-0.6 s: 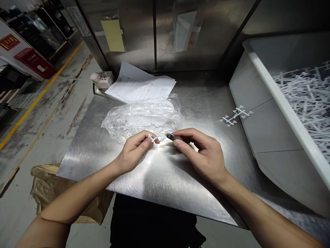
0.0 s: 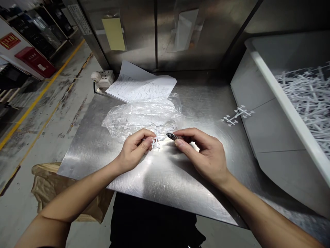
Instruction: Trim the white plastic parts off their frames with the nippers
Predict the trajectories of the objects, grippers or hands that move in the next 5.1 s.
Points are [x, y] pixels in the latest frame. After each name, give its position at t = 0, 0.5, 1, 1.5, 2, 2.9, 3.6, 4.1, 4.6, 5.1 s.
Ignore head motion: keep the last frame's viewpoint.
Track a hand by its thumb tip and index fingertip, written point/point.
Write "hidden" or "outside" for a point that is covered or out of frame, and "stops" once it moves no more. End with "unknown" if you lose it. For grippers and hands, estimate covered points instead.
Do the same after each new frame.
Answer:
small metal nippers: [172, 136] [168, 141] [167, 141] [167, 141] [166, 141] [165, 144] [165, 145] [167, 141] [173, 133] [167, 140]
white plastic frame with parts: [155, 142] [155, 138] [156, 138] [156, 138] [159, 140] [156, 139] [156, 139] [157, 141] [155, 138] [42, 187]
left hand: [153, 138]/[155, 140] [151, 137]/[151, 140] [154, 139]/[154, 141] [154, 139]/[154, 142] [155, 141]/[156, 143] [153, 140]/[154, 146] [153, 140]/[154, 145] [154, 140]/[154, 144] [158, 144]/[159, 148] [51, 188]/[45, 188]
right hand: [175, 139]/[172, 137] [171, 143]/[169, 141] [170, 144]/[168, 141] [170, 144]/[168, 141] [169, 142]/[167, 143] [168, 146]/[166, 144] [167, 147]/[165, 145] [168, 141]/[168, 144] [175, 136]/[174, 136] [167, 143]/[166, 138]

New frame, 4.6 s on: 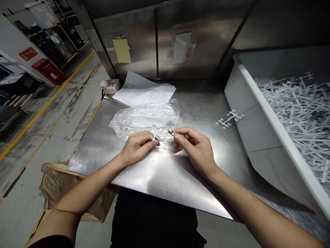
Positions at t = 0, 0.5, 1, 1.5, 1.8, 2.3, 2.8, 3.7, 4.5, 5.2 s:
small metal nippers: [172, 132] [166, 138] [152, 142] [117, 202] [150, 165] [195, 151] [154, 151] [154, 131] [171, 136] [189, 144]
white plastic frame with parts: [156, 136] [57, 178] hidden hidden hidden hidden hidden hidden hidden hidden
small trimmed white plastic parts: hidden hidden hidden hidden [129, 233] [139, 145] [148, 142] [141, 144] hidden hidden
left hand: [158, 141]/[160, 146] [63, 179]/[59, 178] [72, 186]/[68, 192] [142, 183]/[141, 187] [140, 204]/[153, 212] [136, 122]/[142, 118] [136, 117]/[145, 114] [132, 118]/[139, 111] [137, 136]/[141, 126] [151, 155]/[156, 161]
right hand: [173, 134]/[172, 135] [166, 140]/[166, 137] [153, 144]/[154, 142] [120, 203]/[117, 201] [153, 168]/[150, 165] [199, 156]/[195, 150] [161, 149]/[156, 149] [157, 132]/[156, 133] [175, 136]/[172, 136] [193, 145]/[189, 143]

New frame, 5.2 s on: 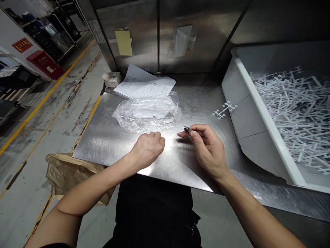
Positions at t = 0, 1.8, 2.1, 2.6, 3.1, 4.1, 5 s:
small metal nippers: [188, 130] [176, 128] [191, 122] [180, 119] [168, 116] [173, 124] [164, 132]
white plastic frame with parts: hidden hidden hidden [173, 140] [159, 135] [162, 132] [154, 133]
right hand: [191, 131]/[188, 130] [171, 132]/[170, 121] [186, 123]/[183, 117] [182, 124]/[179, 120] [166, 119]/[166, 114] [175, 125]/[171, 124] [162, 137]/[162, 129]

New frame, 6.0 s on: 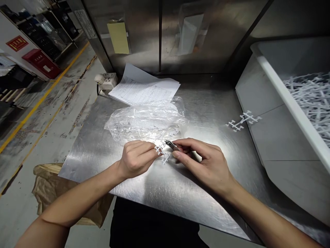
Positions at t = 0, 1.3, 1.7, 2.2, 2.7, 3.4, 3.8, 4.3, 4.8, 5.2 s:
small metal nippers: [171, 145] [173, 143] [171, 145] [171, 145] [170, 146] [170, 145] [176, 140] [172, 144] stops
white plastic frame with parts: [162, 152] [167, 150] [167, 151] [166, 151] [167, 152] [169, 153] [162, 143] stops
left hand: [160, 151]/[159, 155] [160, 152]/[165, 152] [160, 151]/[164, 151] [161, 151]/[164, 152] [161, 152]/[164, 152] [163, 154]/[165, 157] [154, 145]/[158, 147] [154, 145]/[158, 148] stops
right hand: [172, 151]/[170, 144] [175, 144]/[175, 149] [173, 148]/[171, 146] [173, 149]/[170, 146] [171, 149]/[169, 147] [171, 147]/[174, 153] [178, 143]/[176, 141] [176, 147]/[173, 144] stops

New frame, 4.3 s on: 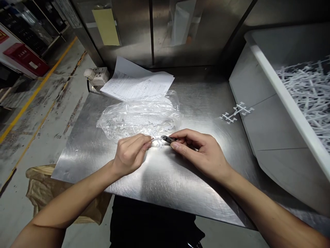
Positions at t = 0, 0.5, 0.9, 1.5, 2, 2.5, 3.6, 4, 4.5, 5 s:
white plastic frame with parts: [156, 141] [155, 140] [155, 140] [156, 141] [156, 141] [155, 138] [161, 146] [162, 148] stops
left hand: [149, 142]/[153, 144] [148, 140]/[151, 145] [148, 140]/[151, 145] [148, 141]/[151, 148] [150, 142]/[154, 144] [149, 141]/[153, 142] [155, 148]/[158, 150] [155, 150]/[159, 151] [158, 153]/[160, 155] [159, 153]/[161, 153]
right hand: [170, 143]/[167, 139] [170, 143]/[167, 140] [170, 144]/[168, 140] [170, 144]/[167, 140] [168, 142]/[168, 146] [168, 147]/[165, 143] [170, 140]/[168, 140] [168, 142]/[167, 141] [167, 143]/[166, 143] [167, 143]/[168, 148]

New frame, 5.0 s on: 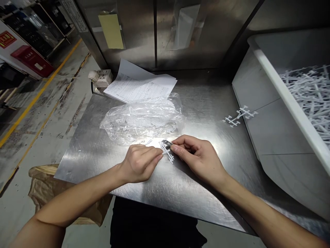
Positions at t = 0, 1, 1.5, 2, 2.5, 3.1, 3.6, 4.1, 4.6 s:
white plastic frame with parts: [167, 151] [167, 153] [167, 153] [167, 151] [160, 143] stops
left hand: [161, 155]/[164, 155] [160, 153]/[162, 155] [160, 154]/[161, 157] [161, 153]/[163, 153] [153, 146]/[156, 151] [153, 145]/[157, 147] [153, 145]/[155, 151] [154, 145]/[156, 147] [153, 145]/[156, 147]
right hand: [170, 145]/[170, 150] [169, 149]/[168, 148] [170, 150]/[168, 150] [169, 143]/[173, 149] [174, 145]/[172, 141] [173, 146]/[172, 145] [173, 146]/[171, 144] [171, 144]/[172, 147] [171, 149]/[169, 147]

